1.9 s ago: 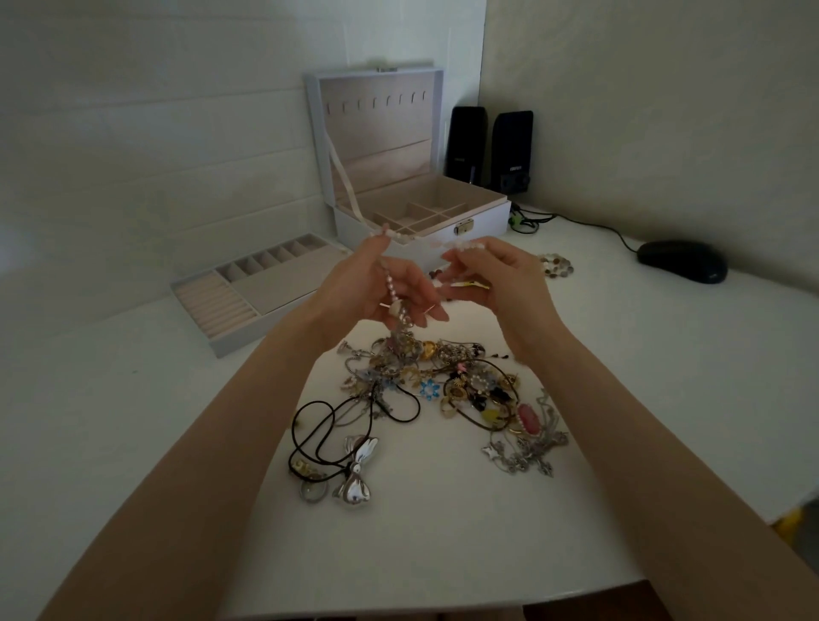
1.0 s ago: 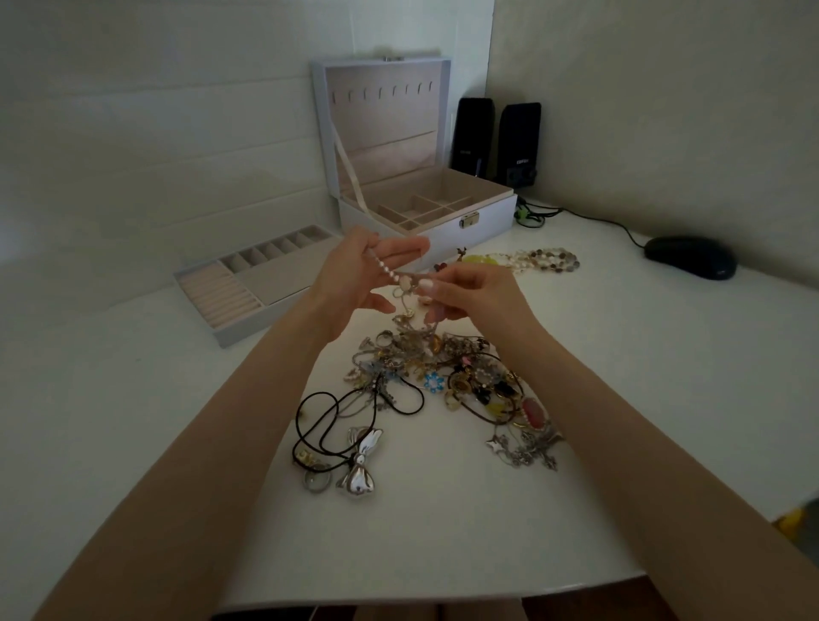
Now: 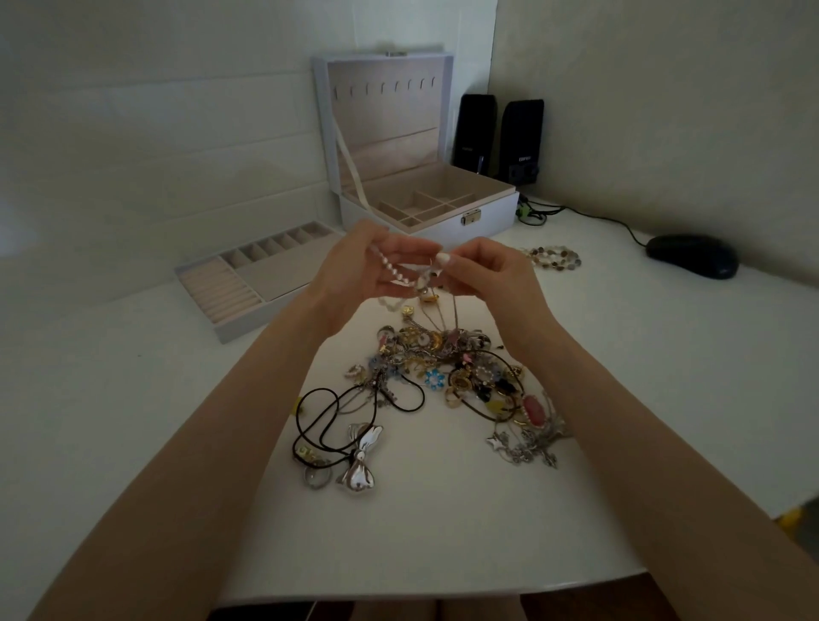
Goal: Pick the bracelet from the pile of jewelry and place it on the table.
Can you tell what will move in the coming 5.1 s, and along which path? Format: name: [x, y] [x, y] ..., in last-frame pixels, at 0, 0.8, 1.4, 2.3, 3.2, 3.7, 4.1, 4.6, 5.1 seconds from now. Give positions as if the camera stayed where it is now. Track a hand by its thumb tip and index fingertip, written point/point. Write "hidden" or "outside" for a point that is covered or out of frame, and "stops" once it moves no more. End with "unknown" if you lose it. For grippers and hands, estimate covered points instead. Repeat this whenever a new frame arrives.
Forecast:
white pearl bracelet: [402, 274] [399, 270] [398, 267] [397, 270] [384, 271] [372, 274] [360, 268] [387, 266] [431, 264]
left hand: [387, 235]/[436, 254] [388, 233]/[436, 243] [386, 229]/[433, 235] [378, 284]/[410, 255] [374, 276]/[397, 246] [363, 275]/[392, 252] [353, 268]/[377, 243] [399, 217]/[426, 239] [385, 232]/[388, 245]
right hand: [439, 261]/[442, 268] [449, 268]/[447, 259] [449, 271]/[438, 245] [453, 276]/[444, 244] [470, 243]/[454, 210] [471, 261]/[465, 223] [447, 277]/[431, 257] [437, 276]/[400, 250] [507, 218]/[490, 227]

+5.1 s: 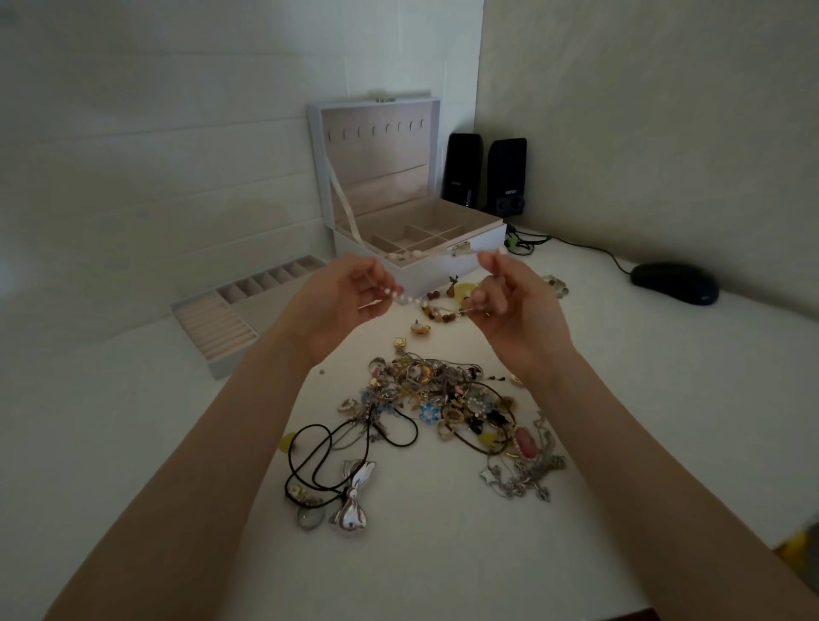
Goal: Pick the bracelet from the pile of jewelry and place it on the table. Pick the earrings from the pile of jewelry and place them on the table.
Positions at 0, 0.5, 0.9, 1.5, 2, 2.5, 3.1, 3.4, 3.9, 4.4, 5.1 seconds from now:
white pearl bracelet: [420, 302] [459, 292] [419, 296] [436, 287] [512, 291] [597, 289] stops
tangled bunch of jewelry: [429, 391] [429, 391] [429, 391] [429, 391] [429, 391] [429, 391] [429, 391] [429, 391] [437, 391] [410, 391] [381, 392]
left hand: [376, 269]/[379, 281] [445, 324]/[436, 353] [404, 272]/[413, 284] [412, 280]/[426, 278] [507, 276]/[500, 283] [587, 277]/[578, 279] [531, 274]/[530, 277] [441, 299]/[444, 296] [434, 353]/[430, 351] [384, 379]/[400, 357] [354, 331]/[353, 324]
right hand: [493, 254]/[477, 262] [471, 252]/[444, 260] [448, 274]/[441, 280] [451, 287]/[455, 287] [523, 288]/[526, 287] [609, 285]/[608, 291] [607, 285]/[603, 283] [528, 307]/[526, 302] [470, 364]/[477, 353] [403, 369]/[413, 352] [545, 486]/[501, 391]

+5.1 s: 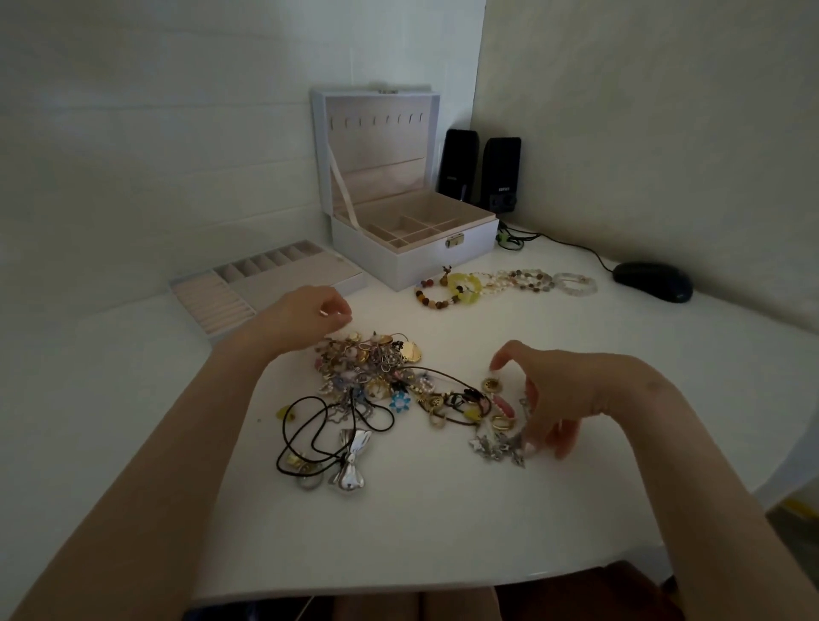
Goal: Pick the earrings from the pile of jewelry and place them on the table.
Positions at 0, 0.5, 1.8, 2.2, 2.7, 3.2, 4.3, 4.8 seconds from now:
pink oval earring: [503, 407] hidden hidden hidden hidden hidden [449, 327] [449, 322]
pink oval earring with gold back: [411, 351] [411, 351] [401, 339] [395, 323] [394, 326] [432, 296] [459, 322] [467, 318]
silver star and cross chain: [502, 446] [413, 416] [389, 415] stops
left hand: [351, 313]/[350, 307] [340, 314]/[341, 315] [391, 330]/[390, 333] [385, 316]/[384, 325] [384, 316]/[386, 324] [421, 278]/[419, 308] [455, 317]/[449, 316] [451, 314]/[449, 308]
right hand: [528, 458]/[489, 373] [427, 420]/[419, 361] [401, 339]/[392, 322] [411, 315]/[417, 305] [396, 327]/[396, 328] [442, 296]/[446, 304] [453, 322]/[469, 320] [462, 313]/[468, 314]

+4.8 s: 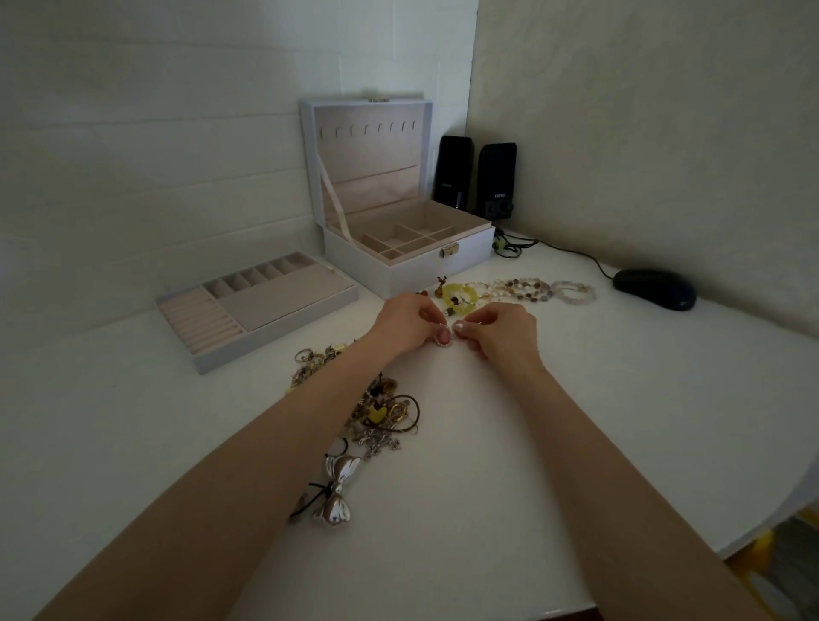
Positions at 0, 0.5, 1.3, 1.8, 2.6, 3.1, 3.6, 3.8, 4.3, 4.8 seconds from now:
tangled bunch of jewelry: [369, 403] [369, 403] [369, 403] [369, 403] [369, 403] [343, 382] [350, 386] stops
blue flower earring: [328, 415] [328, 415] [349, 405] [351, 386] hidden hidden hidden hidden hidden hidden
small silver earring: hidden hidden hidden hidden hidden hidden [389, 307] [383, 309] [384, 316] [388, 335]
left hand: [446, 327]/[444, 320] [402, 336]/[394, 325] [289, 400]/[289, 380] [293, 414]/[292, 395] [292, 391]/[295, 379] [324, 358]/[331, 353] [328, 336]/[332, 334] [330, 333]/[334, 330] [320, 334]/[324, 332] [343, 351]/[336, 343]
right hand: [457, 326]/[464, 326] [406, 328]/[412, 326] [345, 410]/[344, 396] [352, 390]/[347, 380] [361, 427]/[345, 407] [379, 360]/[377, 350] [390, 302]/[384, 299] [388, 300]/[383, 291] [404, 317]/[374, 313] [391, 317]/[374, 314]

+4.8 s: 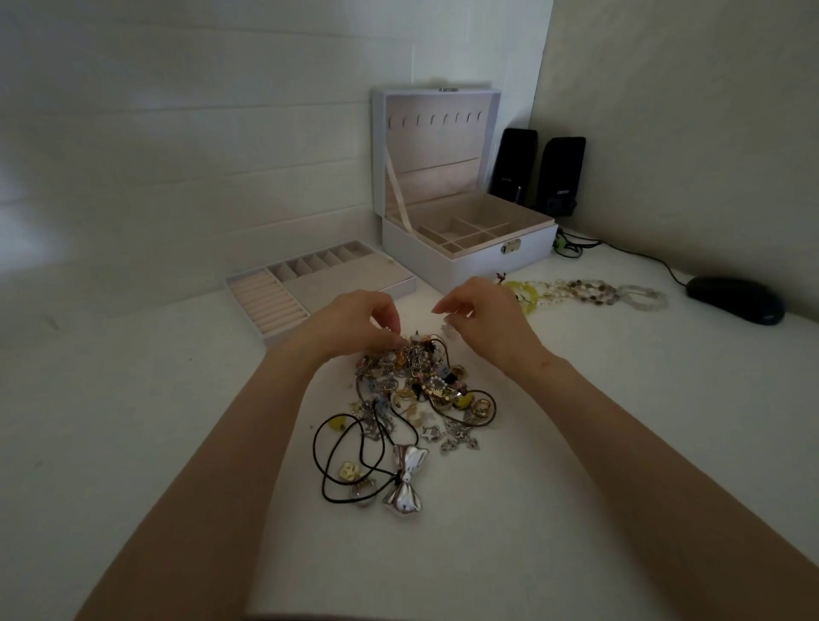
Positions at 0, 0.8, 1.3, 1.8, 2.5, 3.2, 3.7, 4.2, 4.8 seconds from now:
tangled bunch of jewelry: [409, 379] [409, 379] [392, 380] [397, 378] [403, 376] stops
small silver earring: [449, 329] [448, 302] stops
left hand: [405, 341]/[399, 333] [401, 354]/[402, 342] [382, 356]/[398, 349] [376, 360]/[387, 342] [380, 333]/[384, 334] [396, 364]/[394, 343] [367, 335]/[367, 327] [355, 358]/[364, 344] [374, 318]/[373, 320]
right hand: [452, 311]/[434, 307] [462, 286]/[448, 277] [403, 400]/[399, 389] [420, 416]/[414, 403] [432, 364]/[433, 358] [448, 348]/[444, 339] [449, 335]/[444, 320] [437, 367]/[429, 353] [412, 392]/[405, 384]

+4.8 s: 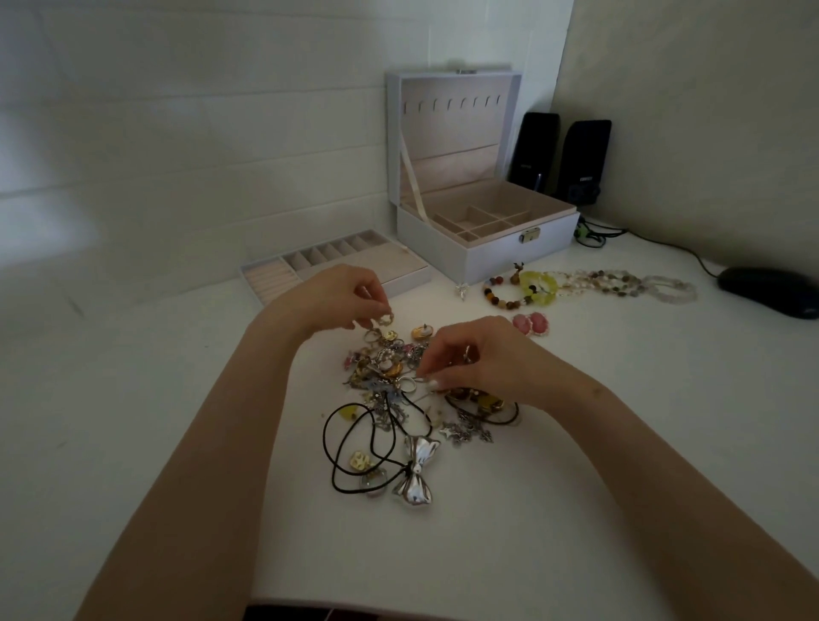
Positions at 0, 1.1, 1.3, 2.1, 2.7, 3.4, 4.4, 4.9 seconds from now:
gold earring: hidden [457, 318] [460, 314] [494, 300] [591, 306] [585, 324] [585, 318] [585, 314]
gold earring: [384, 324] hidden hidden [448, 314] [557, 312] [564, 329] [566, 321] [567, 316]
left hand: [387, 307]/[386, 309] [439, 323]/[449, 337] [436, 329]/[444, 342] [449, 308]/[448, 305] [561, 318]/[553, 305] [579, 334]/[566, 314] [539, 311]/[535, 295] [400, 340]/[394, 328]
right hand: [424, 382]/[417, 374] [460, 317]/[450, 300] [459, 322]/[452, 300] [500, 302]/[496, 295] [600, 303]/[586, 300] [575, 332]/[579, 311] [559, 312]/[556, 295] [474, 343]/[466, 331]

